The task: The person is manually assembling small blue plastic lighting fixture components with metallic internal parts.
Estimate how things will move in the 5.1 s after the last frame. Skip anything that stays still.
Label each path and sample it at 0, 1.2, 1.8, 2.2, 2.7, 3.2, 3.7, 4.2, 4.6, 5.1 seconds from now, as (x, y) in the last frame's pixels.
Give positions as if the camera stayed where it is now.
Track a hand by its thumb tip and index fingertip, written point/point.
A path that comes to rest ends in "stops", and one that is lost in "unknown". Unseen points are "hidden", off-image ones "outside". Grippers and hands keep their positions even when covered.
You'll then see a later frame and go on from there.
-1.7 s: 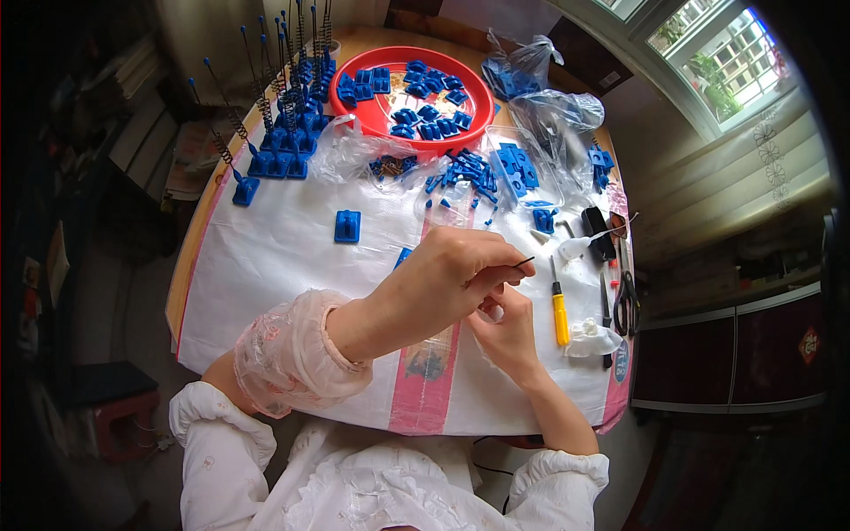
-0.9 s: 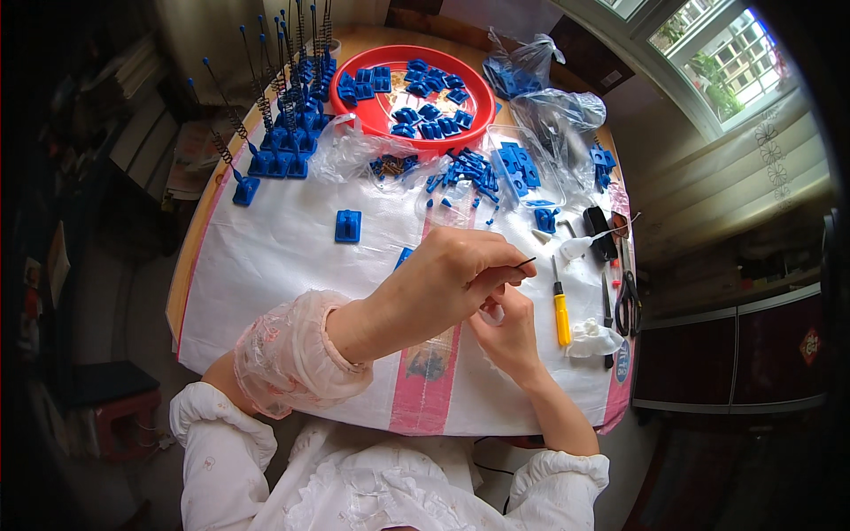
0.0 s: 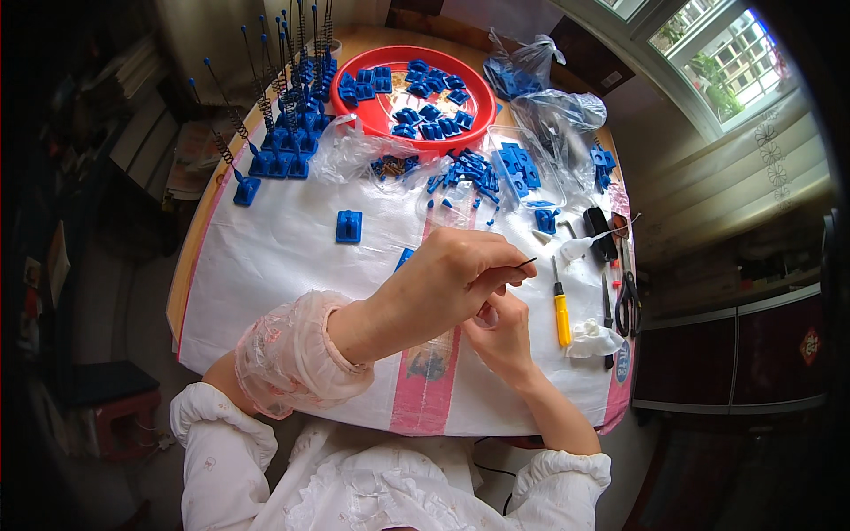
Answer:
thin black rod with coil spring and blue tip: (517, 267) (517, 268) (516, 268) (513, 268) (510, 266) (512, 269) (510, 267) (507, 266) (503, 263) (490, 275)
small white tissue wad: (486, 316) (491, 308) (492, 309) (486, 303) (542, 294) (548, 305) (555, 318) (565, 336) stops
left hand: (515, 279)/(526, 268) (514, 281)/(524, 271) (514, 281)/(524, 270) (508, 280)/(526, 269) (510, 276)/(525, 268) (511, 278)/(528, 270) (511, 279)/(526, 269) (508, 276)/(522, 268) (505, 274)/(524, 261) (396, 153)/(401, 133)
right hand: (463, 307)/(469, 295) (473, 301)/(471, 287) (469, 301)/(470, 284) (466, 303)/(468, 287) (523, 285)/(528, 280) (482, 299)/(491, 268) (477, 289)/(486, 256) (474, 288)/(486, 265) (473, 287)/(481, 275) (474, 287)/(479, 274)

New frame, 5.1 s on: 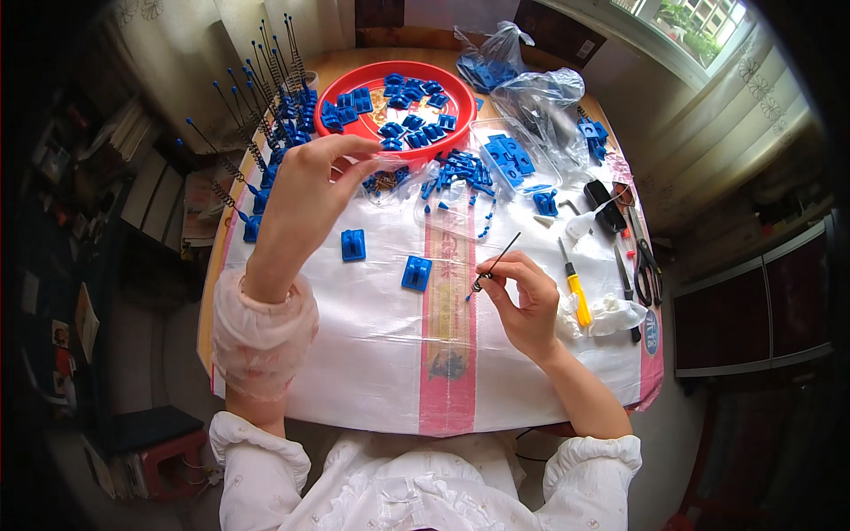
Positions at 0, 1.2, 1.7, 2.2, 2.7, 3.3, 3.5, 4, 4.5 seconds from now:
small blue plastic connector sleeve: hidden hidden hidden (443, 197) (492, 206) stops
left hand: (377, 169)/(379, 149) (430, 208)/(430, 199) (430, 193)/(427, 188) (445, 207)/(455, 186) (484, 221)/(495, 188) (482, 213)/(497, 182) stops

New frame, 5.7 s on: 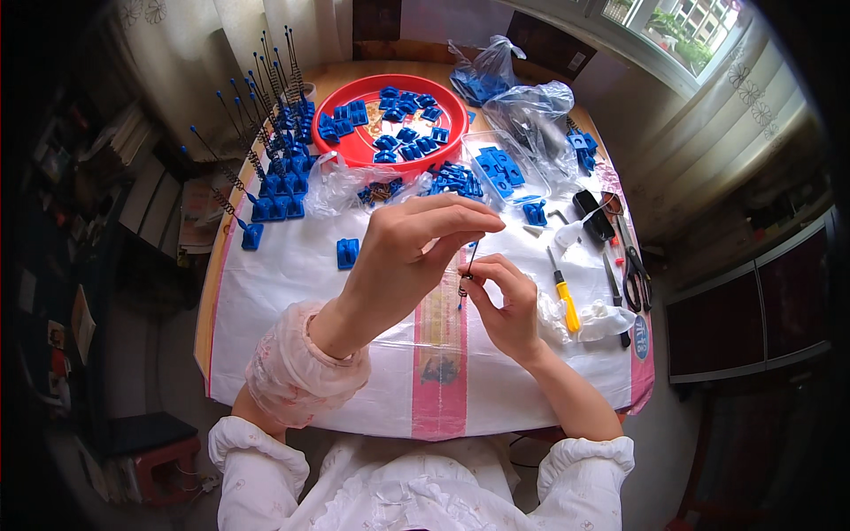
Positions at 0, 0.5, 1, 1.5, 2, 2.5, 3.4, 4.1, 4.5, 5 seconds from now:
thin black rod with coil spring and blue tip: (470, 267) (482, 269) (484, 277) (481, 276) (489, 279) (495, 282) (497, 276) (512, 266) (533, 289) (524, 294)
small blue plastic connector sleeve: hidden (480, 273) (480, 281) (479, 279) (486, 280) (491, 284) (495, 278) (510, 266) (537, 288) (524, 294)
left hand: (473, 236)/(495, 218) (472, 278)/(505, 215) (473, 286)/(503, 229) (456, 273)/(487, 224) (448, 321)/(441, 305) (453, 327)/(444, 318) (453, 329)/(444, 320) (452, 325)/(445, 317) (459, 309)/(469, 300) (458, 308)/(470, 301)
right hand: (464, 283)/(465, 270) (469, 289)/(474, 278) (471, 294)/(475, 282) (470, 293)/(473, 279) (474, 292)/(478, 280) (476, 294)/(482, 285) (479, 289)/(484, 280) (495, 278)/(499, 271) (506, 292)/(521, 283) (496, 300)/(510, 287)

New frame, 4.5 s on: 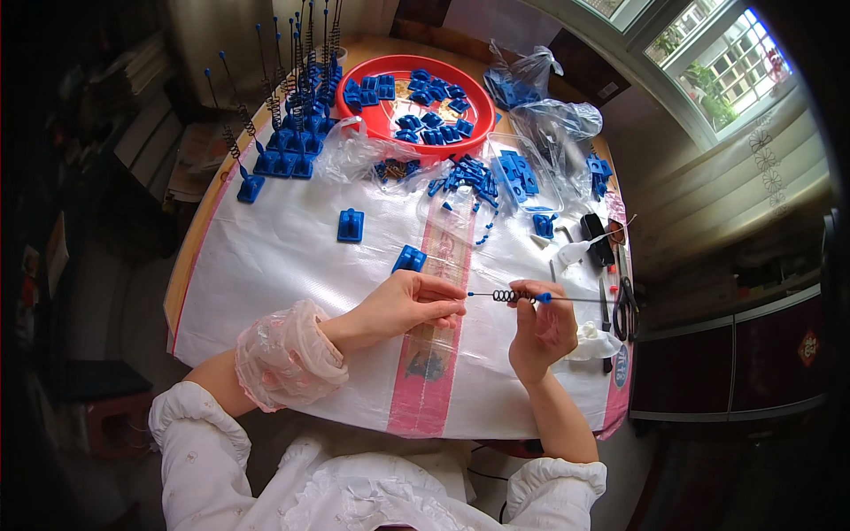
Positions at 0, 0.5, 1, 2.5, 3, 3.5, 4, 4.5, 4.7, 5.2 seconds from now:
thin black rod with coil spring and blue tip: (539, 297) (529, 301) (532, 302) (533, 300) (508, 320) (514, 313) (511, 319) stops
small blue plastic connector sleeve: (543, 297) (529, 301) (532, 302) (536, 300) (506, 318) (511, 312) (507, 318) stops
right hand: (510, 296)/(529, 289) (498, 302)/(518, 292) (497, 298)/(520, 291) (501, 302)/(520, 291) (483, 312)/(496, 301) (489, 306)/(496, 296) (491, 308)/(490, 299) stops

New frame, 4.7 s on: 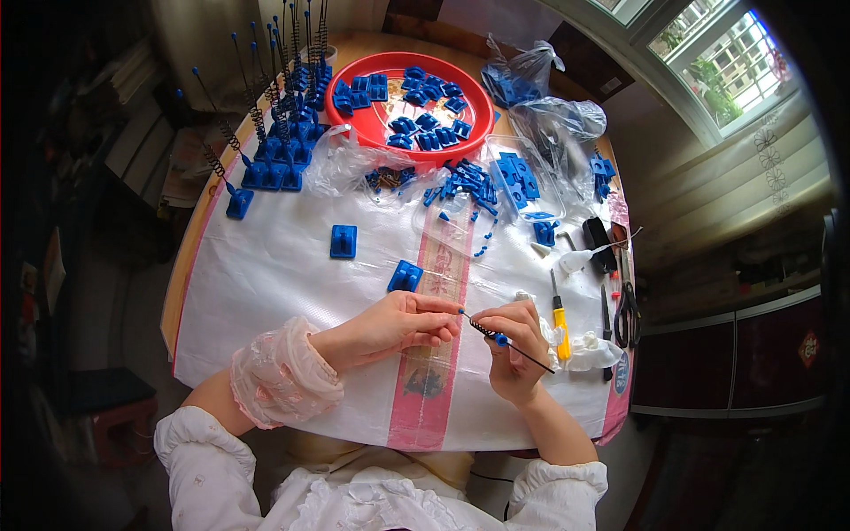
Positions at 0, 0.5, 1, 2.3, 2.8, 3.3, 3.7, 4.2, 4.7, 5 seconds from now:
thin black rod with coil spring and blue tip: (503, 341) (504, 337) (504, 339) (566, 323) (555, 323) (558, 326) (554, 321) (547, 316) (541, 311) (536, 315)
small blue plastic connector sleeve: (499, 339) (500, 334) (500, 338) (562, 321) (550, 322) (554, 324) (549, 321) (544, 315) (538, 311) (533, 314)
blue square base plate with stem: (543, 232) (543, 232) (543, 232) (546, 236) (559, 226) (529, 192) (499, 202) (482, 230) (472, 227) (417, 245)
right hand: (487, 329)/(483, 320) (488, 328)/(484, 318) (488, 327)/(484, 319) (542, 319)/(545, 306) (532, 314)/(540, 304) (536, 319)/(540, 309) (534, 318)/(535, 307) (528, 314)/(531, 305) (521, 310)/(527, 302) (517, 312)/(523, 304)

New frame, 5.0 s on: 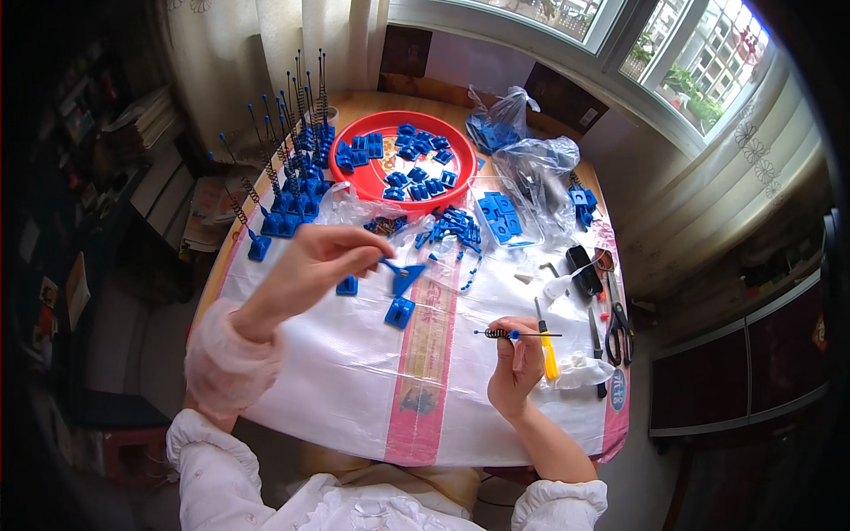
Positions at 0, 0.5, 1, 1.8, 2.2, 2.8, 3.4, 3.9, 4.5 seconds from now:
thin black rod with coil spring and blue tip: (515, 335) (515, 333) (512, 332) (508, 331) (506, 331) (504, 332) (501, 332) stops
small blue plastic connector sleeve: (513, 335) (514, 334) (510, 333) (507, 331) (505, 331) (501, 332) (499, 332) stops
blue square base plate with stem: (405, 277) (307, 273) (316, 275) (322, 275) stops
left hand: (381, 252)/(391, 251) (305, 265)/(304, 260) (313, 276)/(312, 267) (311, 268)/(321, 262) (309, 268)/(315, 254) (316, 265)/(314, 259) stops
right hand: (499, 334)/(501, 325) (498, 335)/(500, 324) (497, 333)/(498, 323) (494, 331)/(496, 326) (492, 332)/(493, 324) (491, 333)/(489, 323) stops

